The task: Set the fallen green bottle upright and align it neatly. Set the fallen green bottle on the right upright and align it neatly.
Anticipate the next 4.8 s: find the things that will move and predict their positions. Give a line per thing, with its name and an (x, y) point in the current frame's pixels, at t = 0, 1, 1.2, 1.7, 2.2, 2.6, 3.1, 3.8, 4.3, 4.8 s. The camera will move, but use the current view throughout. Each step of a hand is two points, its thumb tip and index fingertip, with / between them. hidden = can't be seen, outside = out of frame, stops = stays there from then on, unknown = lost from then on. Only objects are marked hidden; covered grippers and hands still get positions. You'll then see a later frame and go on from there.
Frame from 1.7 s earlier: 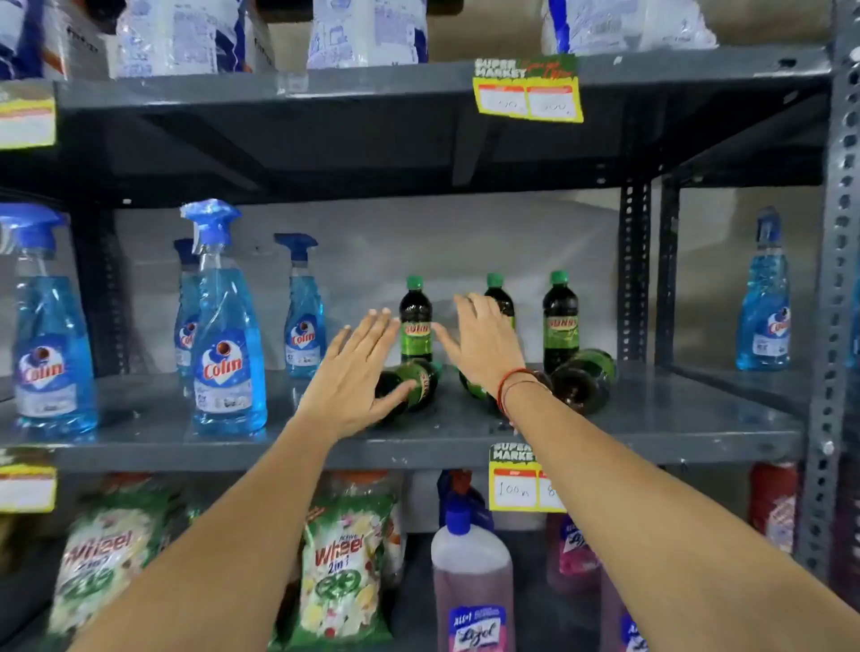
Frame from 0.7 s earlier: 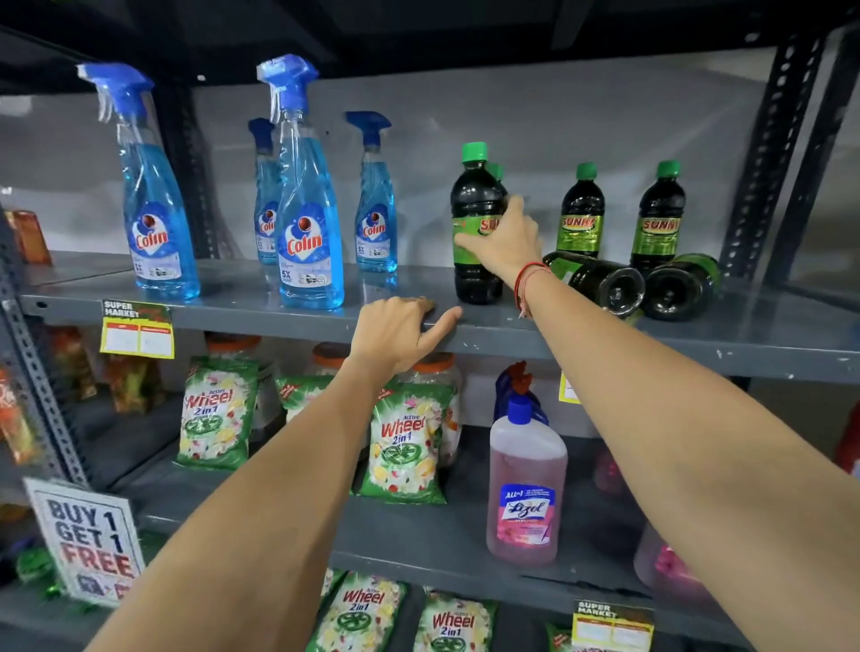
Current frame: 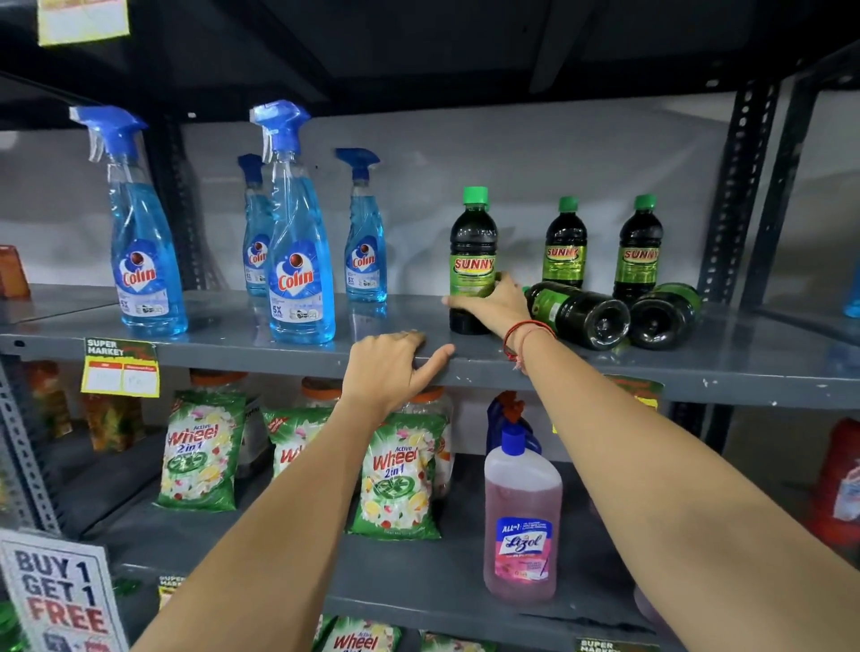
dark Sunny bottle with green cap and label: (576, 313) (576, 313) (576, 313) (582, 316) (595, 295) (606, 267) (593, 267) (576, 267) (576, 266) (594, 271)
left hand: (451, 343)/(418, 345) (461, 357)/(419, 343) (463, 358)/(421, 338) (533, 338)/(519, 317) (577, 345)/(542, 360) (575, 343)/(546, 356) (575, 343)/(549, 354) (573, 343)/(549, 354) (568, 342)/(548, 357) (553, 346)/(541, 372)
right hand: (435, 299)/(477, 285) (446, 315)/(473, 295) (443, 313)/(474, 292) (534, 293)/(570, 281) (548, 281)/(571, 287) (543, 292)/(588, 267) (546, 299)/(581, 281) (534, 306)/(579, 276) (540, 300)/(568, 285) (566, 311)/(582, 294)

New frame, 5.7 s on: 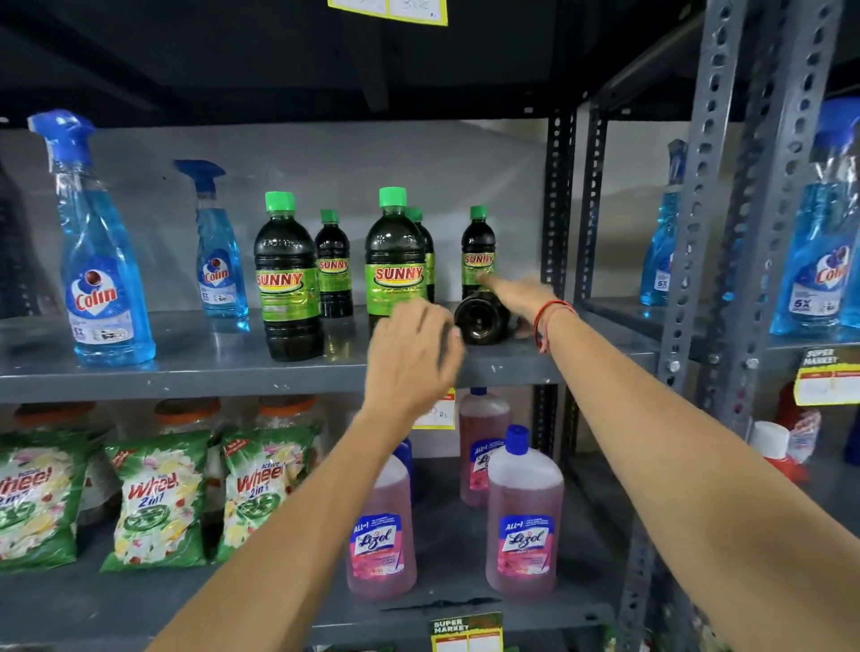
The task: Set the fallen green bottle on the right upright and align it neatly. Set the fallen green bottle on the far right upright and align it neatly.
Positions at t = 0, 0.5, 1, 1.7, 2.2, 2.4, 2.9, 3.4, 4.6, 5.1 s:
dark Sunny bottle with green cap and label: (486, 313) (488, 313) (506, 269) (494, 268) (493, 270) (493, 270) (500, 274) (507, 276) stops
left hand: (449, 326)/(439, 327) (492, 352)/(466, 365) (500, 355)/(467, 365) (500, 356)/(468, 368) (501, 361)/(468, 372) (502, 360)/(469, 370) (507, 350)/(478, 316) (524, 347)/(493, 315) (400, 355)/(360, 283) (416, 350)/(386, 279)
right hand: (476, 272)/(497, 300) (475, 281)/(489, 299) (480, 288)/(523, 266) (472, 303)/(513, 280) (461, 309)/(500, 289) (465, 312)/(487, 297) (481, 317)/(504, 292) (523, 333)/(522, 306) (381, 311)/(418, 255) (398, 325)/(427, 276)

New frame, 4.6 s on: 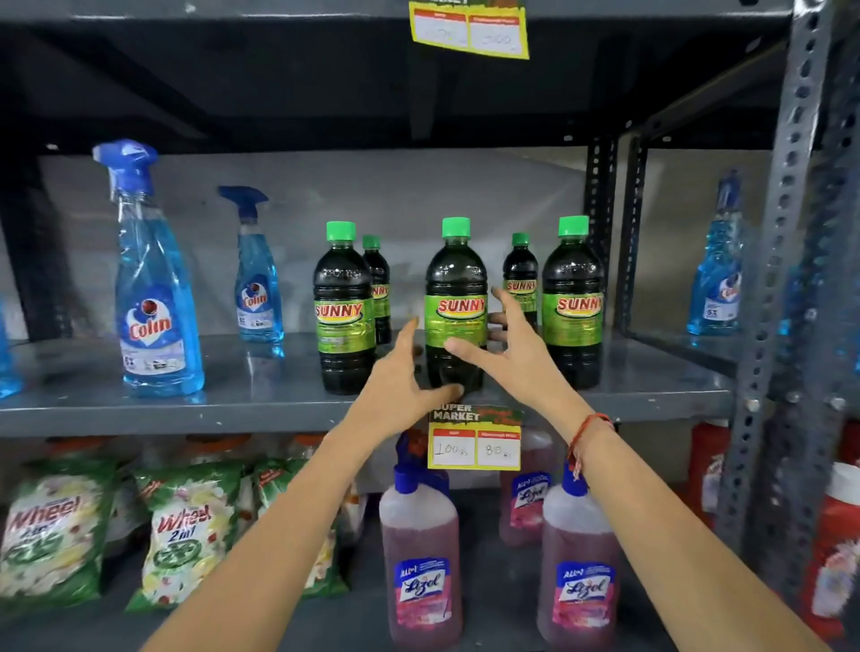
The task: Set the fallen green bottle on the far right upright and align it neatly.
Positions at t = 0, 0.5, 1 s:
left hand: (462, 390)/(417, 314) (478, 385)/(444, 309) (336, 341)/(318, 309)
right hand: (447, 344)/(480, 286) (459, 358)/(484, 306) (403, 333)/(422, 299)

